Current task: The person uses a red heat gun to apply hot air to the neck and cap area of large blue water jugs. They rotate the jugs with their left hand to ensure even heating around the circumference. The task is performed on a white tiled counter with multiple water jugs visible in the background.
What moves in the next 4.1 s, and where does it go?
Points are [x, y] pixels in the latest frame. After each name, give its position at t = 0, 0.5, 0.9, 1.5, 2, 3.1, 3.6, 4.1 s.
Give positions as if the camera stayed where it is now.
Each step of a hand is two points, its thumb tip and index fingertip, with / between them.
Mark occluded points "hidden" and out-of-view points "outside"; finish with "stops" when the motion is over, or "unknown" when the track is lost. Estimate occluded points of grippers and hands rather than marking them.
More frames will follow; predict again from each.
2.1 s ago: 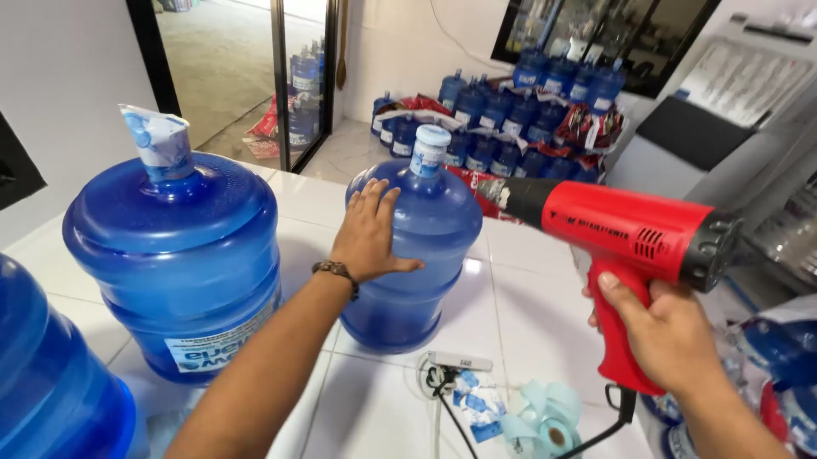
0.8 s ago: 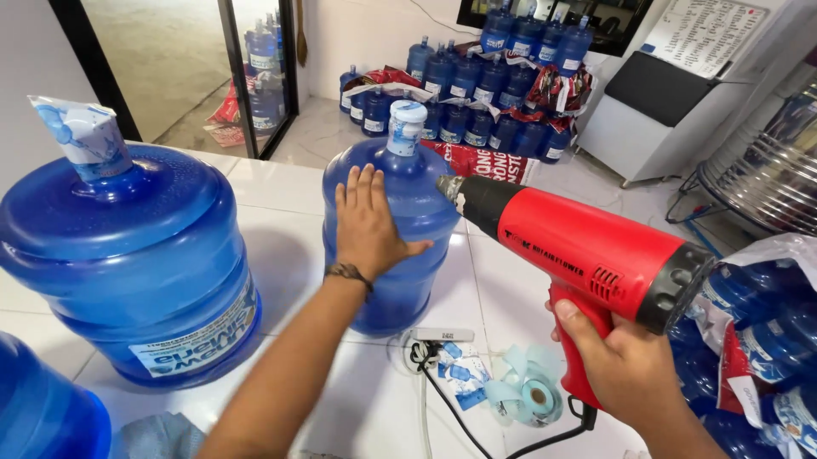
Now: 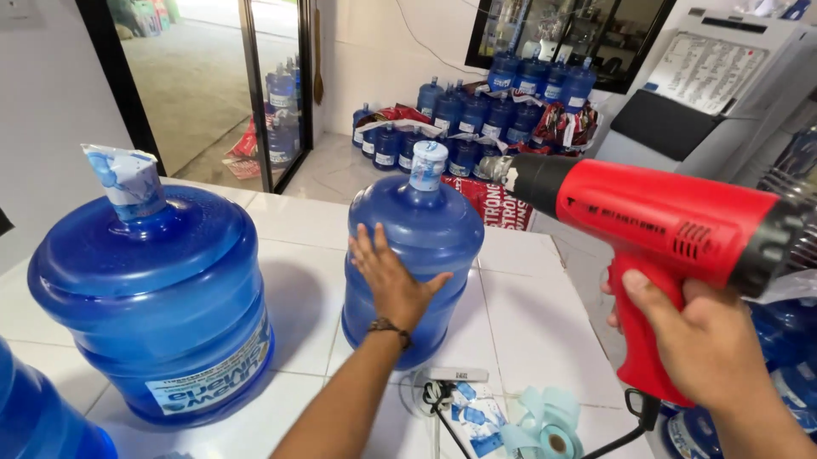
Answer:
red heat gun: [656, 233] [615, 258] [611, 269] [623, 296] [724, 174] hidden hidden [526, 302]
pale blue water jug: [411, 268] [421, 259] [428, 240] [447, 243] [453, 241] [474, 249] [450, 267] [450, 267]
left hand: [452, 274]/[374, 224] [442, 279]/[377, 210] [484, 260]/[419, 214] [480, 274]/[416, 211] [482, 262]/[434, 217] [538, 133]/[509, 132] [436, 269]/[434, 271] [112, 274]/[99, 269]
right hand: [631, 274]/[618, 277] [592, 303]/[614, 284] [591, 321]/[597, 313] [596, 334]/[613, 318] [694, 214]/[681, 227] unknown

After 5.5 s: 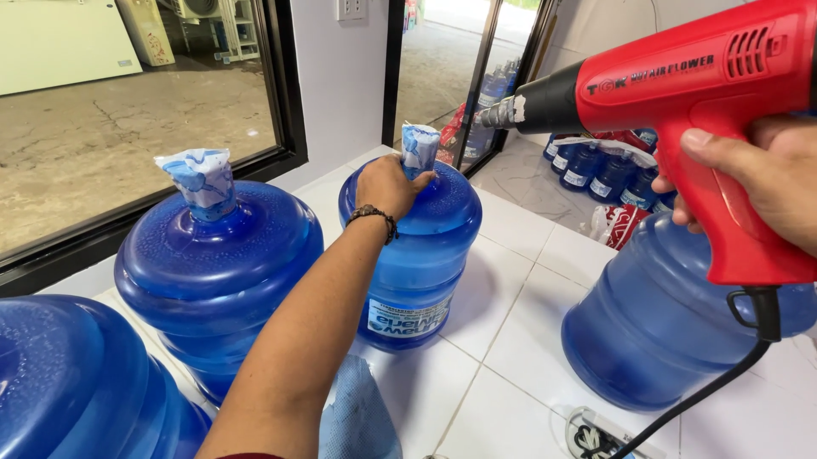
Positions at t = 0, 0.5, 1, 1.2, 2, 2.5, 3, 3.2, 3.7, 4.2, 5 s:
red heat gun: [696, 99] [689, 99] [684, 135] [671, 158] [703, 167] [681, 173] [696, 184] [726, 180] [793, 222] [747, 221] [765, 201]
deep blue water jug with label: [411, 252] [409, 251] [403, 252] [402, 252] [398, 253] [395, 258] [403, 267] [413, 265] [418, 264] [439, 261] [445, 258]
left hand: [434, 171]/[407, 174] [436, 173]/[411, 173] [431, 188]/[409, 168] [405, 186]/[407, 162] [439, 216]/[410, 163] [413, 269]/[400, 163] [485, 266]/[422, 179] [509, 263]/[444, 190] [448, 283]/[424, 203] [512, 276]/[477, 221] [453, 280]/[455, 190]
right hand: [683, 133]/[666, 145] [675, 140]/[656, 169] [674, 180]/[660, 199] [663, 204]/[649, 234] [689, 212]/[666, 217] [681, 216]/[659, 219] [693, 223]/[670, 230] [713, 225]/[689, 228] [774, 270]/[738, 266] [738, 266]/[711, 265] [759, 249]/[737, 258]

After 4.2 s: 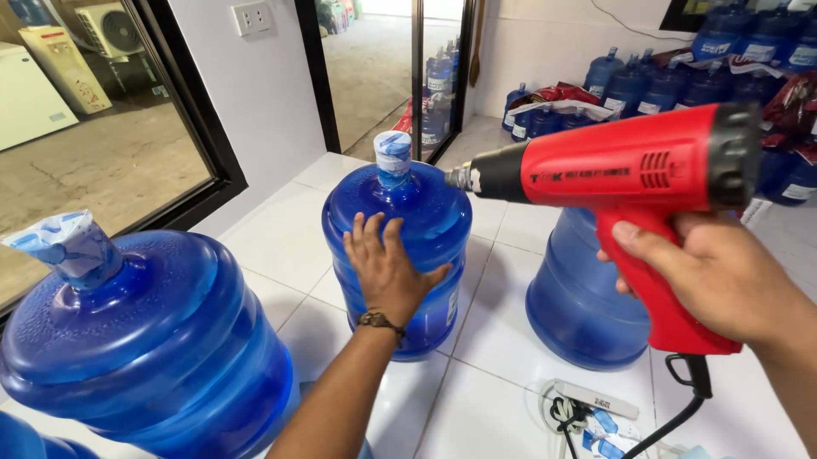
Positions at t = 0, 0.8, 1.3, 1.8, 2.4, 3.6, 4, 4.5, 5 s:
red heat gun: [625, 179] [630, 158] [624, 145] [670, 126] [677, 162] [657, 197] [656, 197] [651, 216] [675, 252]
deep blue water jug with label: [401, 260] [401, 262] [401, 262] [403, 268] [409, 268] [416, 271] stops
left hand: [447, 269]/[397, 222] [384, 287]/[369, 195] [387, 285]/[362, 197] [430, 287]/[374, 213] [437, 296]/[392, 214] [440, 287]/[388, 216] [472, 281]/[401, 210] [379, 177]/[368, 182] [384, 190]/[369, 181]
right hand: [622, 227]/[606, 229] [631, 209]/[621, 219] [621, 200]/[610, 214] [658, 184]/[637, 197] [660, 224]/[642, 216] [648, 250]/[634, 242] [656, 257]/[645, 227] [640, 273]/[633, 244] [659, 307]/[642, 300]

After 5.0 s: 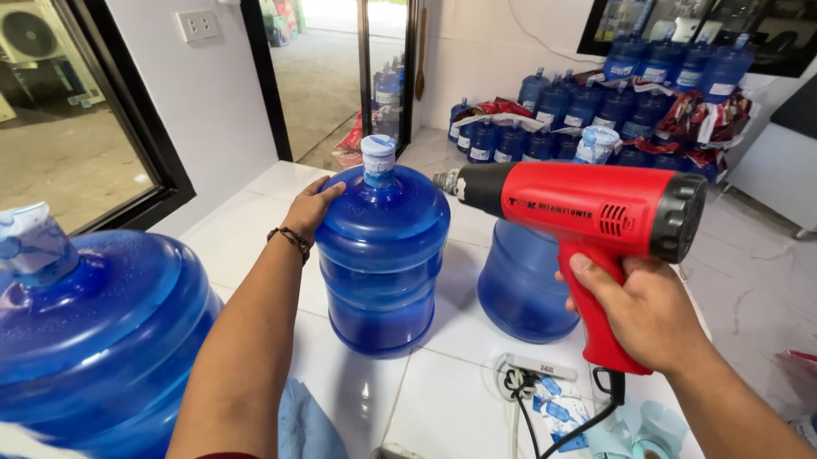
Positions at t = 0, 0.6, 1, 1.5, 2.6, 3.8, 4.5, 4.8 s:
red heat gun: [587, 214] [615, 244] [607, 228] [633, 160] [618, 173] [607, 199] [627, 193] [616, 202]
deep blue water jug with label: [382, 260] [382, 273] [390, 259] [400, 245] [391, 252] [397, 244] [405, 241] [406, 241]
left hand: [344, 184]/[329, 178] [349, 233]/[314, 203] [405, 282]/[342, 216] [449, 245]/[384, 200] [355, 179]/[337, 173] [452, 245]/[405, 205] [374, 159]/[339, 161] [384, 164]/[368, 157]
right hand: [578, 257]/[567, 258] [607, 290]/[589, 271] [600, 268]/[586, 264] [620, 206]/[605, 215] [604, 223]/[592, 225] [594, 237]/[581, 239] [613, 237]/[601, 240] [611, 244]/[602, 240]

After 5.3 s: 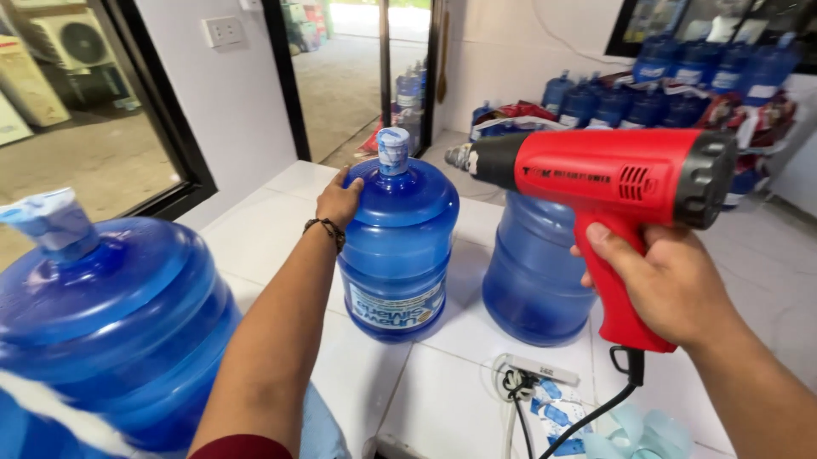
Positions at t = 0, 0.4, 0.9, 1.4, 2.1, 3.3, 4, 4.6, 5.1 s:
red heat gun: [605, 184] [596, 199] [576, 212] [566, 201] [597, 200] [735, 261] [608, 207] [579, 193] [604, 189]
deep blue water jug with label: [396, 249] [390, 257] [395, 253] [397, 245] [400, 243] [408, 252] [413, 249] [403, 247] [409, 243]
left hand: [360, 179]/[347, 169] [364, 210]/[339, 193] [419, 265]/[367, 210] [436, 256]/[392, 215] [435, 255]/[393, 217] [412, 177]/[381, 161] [396, 258]/[380, 193] [399, 269]/[375, 200] [427, 259]/[385, 198]
right hand: [595, 230]/[585, 229] [592, 241]/[580, 232] [572, 245]/[562, 244] [560, 238]/[554, 242] [584, 231]/[563, 244] [699, 293]/[683, 276] [604, 245]/[585, 243] [573, 228]/[556, 239] [590, 225]/[575, 234]

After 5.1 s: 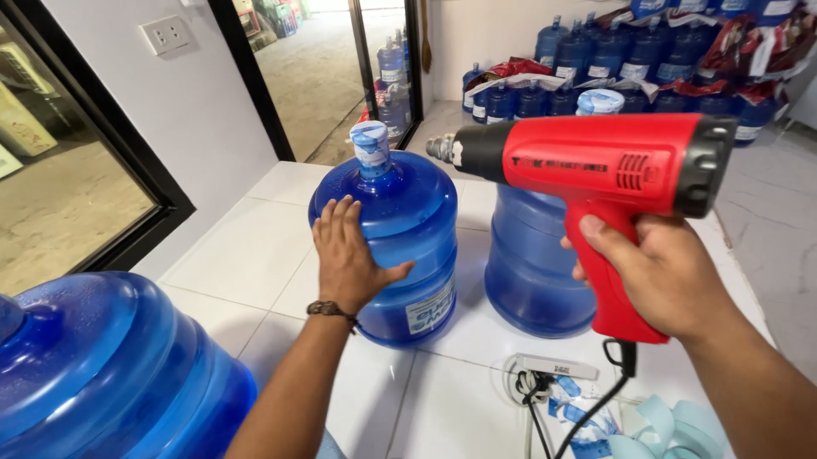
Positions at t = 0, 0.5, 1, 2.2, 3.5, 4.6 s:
red heat gun: [600, 173] [591, 175] [595, 213] [555, 241] [584, 267] [650, 321]
deep blue water jug with label: [391, 249] [392, 249] [383, 257] [382, 247] [396, 245] [415, 236]
left hand: [412, 264]/[355, 205] [416, 268]/[363, 196] [397, 272]/[352, 195] [493, 283]/[494, 252] [429, 268]/[339, 226] [367, 165]/[352, 162]
right hand: [586, 221]/[570, 230] [584, 234]/[577, 222] [579, 267]/[569, 286] [542, 303]/[544, 296] [555, 315]/[560, 307] [630, 378]/[629, 362]

